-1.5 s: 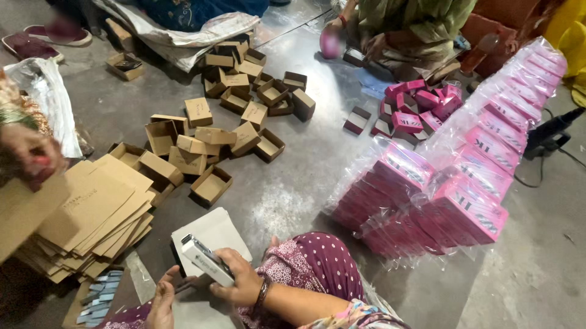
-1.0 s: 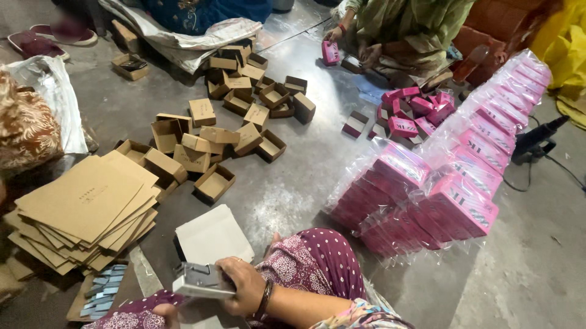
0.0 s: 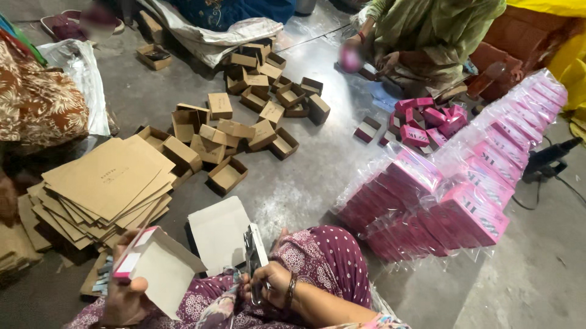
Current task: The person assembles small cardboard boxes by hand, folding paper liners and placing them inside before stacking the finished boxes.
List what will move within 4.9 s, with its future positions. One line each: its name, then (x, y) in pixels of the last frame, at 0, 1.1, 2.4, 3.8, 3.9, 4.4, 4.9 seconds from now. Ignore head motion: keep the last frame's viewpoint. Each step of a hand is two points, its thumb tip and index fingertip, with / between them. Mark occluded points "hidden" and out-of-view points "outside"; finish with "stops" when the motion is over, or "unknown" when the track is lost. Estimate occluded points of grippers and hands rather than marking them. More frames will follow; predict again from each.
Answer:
white and metal stapler: (255, 259) (252, 260) (258, 277) (250, 280) (254, 277) (245, 283) (240, 285)
pink cardboard box with grey inside: (157, 269) (166, 275) (196, 250) (175, 265) (191, 268) (190, 284) (189, 288)
left hand: (142, 278)/(141, 235) (152, 298)/(160, 249) (204, 293)/(204, 246) (159, 311)/(179, 259) (189, 323)/(192, 265) outside/(198, 280) outside/(206, 260)
right hand: (254, 282)/(246, 277) (255, 290)/(242, 275) (268, 310)/(269, 303) (256, 315)/(252, 305) (258, 312)/(254, 302) (252, 317)/(241, 293) (248, 322)/(237, 297)

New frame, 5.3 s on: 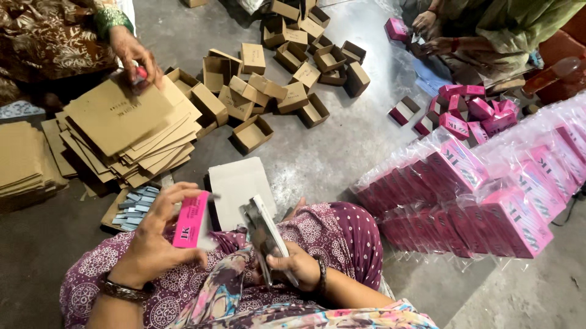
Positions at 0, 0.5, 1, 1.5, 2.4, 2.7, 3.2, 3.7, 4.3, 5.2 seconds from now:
white and metal stapler: (266, 238) (291, 201) (276, 209) (293, 204) (278, 227) (270, 234) (276, 231) (290, 212) (286, 256) (275, 257)
pink cardboard box with grey inside: (193, 221) (260, 226) (253, 254) (244, 239) (251, 269) (243, 264) (252, 263) (233, 246) (219, 232) (199, 219)
left hand: (213, 262)/(199, 194) (241, 261)/(231, 201) (239, 268)/(241, 231) (230, 226)/(239, 203) (229, 230)/(250, 239) (237, 229)/(251, 232) (221, 231)/(241, 229) (215, 250)/(224, 203) (244, 270)/(233, 226) (214, 250)/(209, 215)
right hand: (268, 258)/(263, 255) (295, 216)/(280, 219) (276, 253)/(263, 232) (292, 224)/(278, 217) (268, 253)/(273, 220) (264, 261)/(263, 233) (280, 249)/(282, 223) (279, 234)/(275, 235) (292, 292)/(290, 283) (281, 294)/(278, 281)

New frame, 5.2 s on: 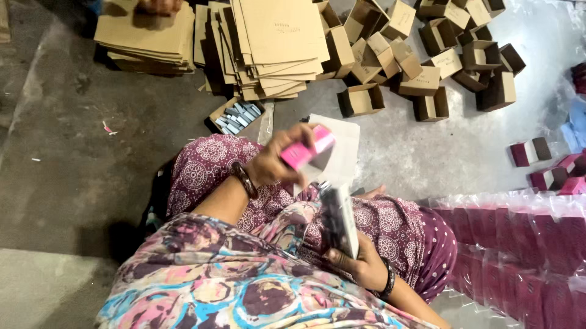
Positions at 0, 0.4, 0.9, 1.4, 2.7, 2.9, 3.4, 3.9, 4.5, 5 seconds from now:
white and metal stapler: (338, 219) (376, 204) (336, 208) (336, 205) (311, 188) (286, 182) (228, 220) (266, 206) (253, 204) (253, 200)
pink cardboard box with grey inside: (309, 152) (333, 147) (338, 145) stops
left hand: (304, 186)/(310, 152) (327, 141)/(308, 118) (337, 167)/(350, 161) (331, 157)/(338, 151) (300, 163)/(310, 173) (232, 141)/(256, 149) (247, 264)/(247, 237) (256, 229)/(273, 196) (254, 222)/(256, 182) (254, 219)/(252, 185)
right hand: (330, 253)/(330, 240) (355, 227)/(348, 223) (351, 211)/(322, 221) (351, 207)/(326, 208) (327, 209)/(333, 199) (338, 205)/(347, 193) (282, 219)/(282, 200) (287, 202)/(282, 185) (270, 190)/(259, 173) (263, 141)/(257, 129)

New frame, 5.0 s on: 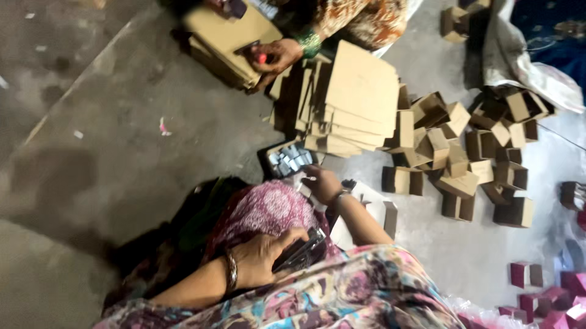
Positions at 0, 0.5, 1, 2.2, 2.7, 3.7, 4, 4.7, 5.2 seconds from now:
white and metal stapler: (300, 251) (291, 232) (288, 225) (283, 214) (286, 214) (292, 220) (291, 223) (303, 225) (305, 222)
strip of staples: hidden hidden hidden hidden hidden (372, 213) (363, 220) (344, 232) (340, 231)
left hand: (296, 271)/(304, 236) (292, 246)/(297, 225) (286, 244)/(286, 226) (281, 228)/(278, 212) (289, 230)/(283, 211) (296, 233)/(288, 221) (293, 231)/(286, 226) (298, 237)/(298, 227) (298, 236)/(299, 225)
right hand: (304, 181)/(303, 168) (292, 170)/(282, 150) (287, 166)/(279, 155) (289, 156)/(290, 154) (294, 156)/(291, 152) (369, 215)/(371, 210) (361, 222)/(366, 213) (347, 237)/(350, 231) (347, 238)/(351, 229)

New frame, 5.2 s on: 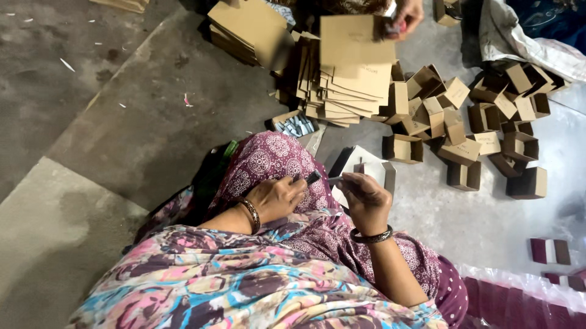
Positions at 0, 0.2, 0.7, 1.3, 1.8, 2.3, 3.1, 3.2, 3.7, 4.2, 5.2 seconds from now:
white and metal stapler: (307, 182) (307, 183) (309, 184) (304, 189) (309, 183) (312, 184) (312, 180) (309, 177) (341, 214) (364, 231) (354, 229)
strip of staples: (335, 179) (334, 180) (327, 182) (313, 184) hidden hidden hidden hidden hidden hidden hidden
left hand: (301, 194)/(302, 186) (301, 196)/(301, 187) (301, 196)/(302, 190) (301, 207)/(304, 193) (299, 202)/(306, 190) (299, 204)/(302, 195) (331, 147)/(334, 163) (331, 142)/(328, 147) (364, 202)/(380, 179) (346, 232)/(362, 205) (367, 205)/(369, 251)
right hand: (342, 186)/(344, 176) (339, 187)/(342, 178) (334, 187)/(336, 178) (314, 191)/(317, 180) (321, 184)/(323, 168) (316, 187)/(318, 176) (328, 236)/(346, 194) (335, 230)/(346, 191) (332, 232)/(325, 225) (339, 242)/(331, 241) (371, 210)/(382, 199)

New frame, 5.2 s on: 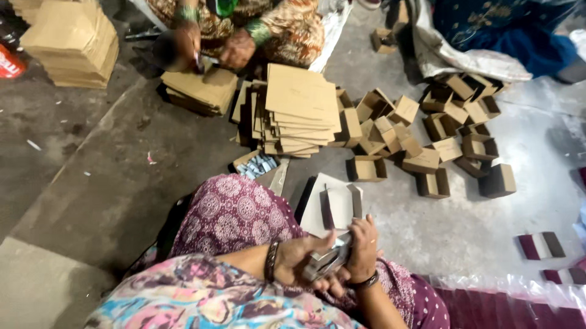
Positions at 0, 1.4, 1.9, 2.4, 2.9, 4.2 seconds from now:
white and metal stapler: (328, 259) (374, 216) (365, 224) (349, 228) (350, 227) (345, 271)
pink cardboard box with grey inside: (342, 207) (332, 238) (330, 241) (322, 244) (322, 242) (323, 211)
left hand: (331, 233)/(343, 278) (317, 232)/(327, 214) (323, 211)/(330, 223) (320, 219)/(322, 218) (316, 213)/(338, 230) (314, 249)/(331, 217)
right hand: (344, 237)/(350, 224) (357, 226)/(362, 217) (345, 236)/(355, 224) (340, 247)/(353, 228) (342, 240)/(356, 222) (341, 306)/(339, 296)

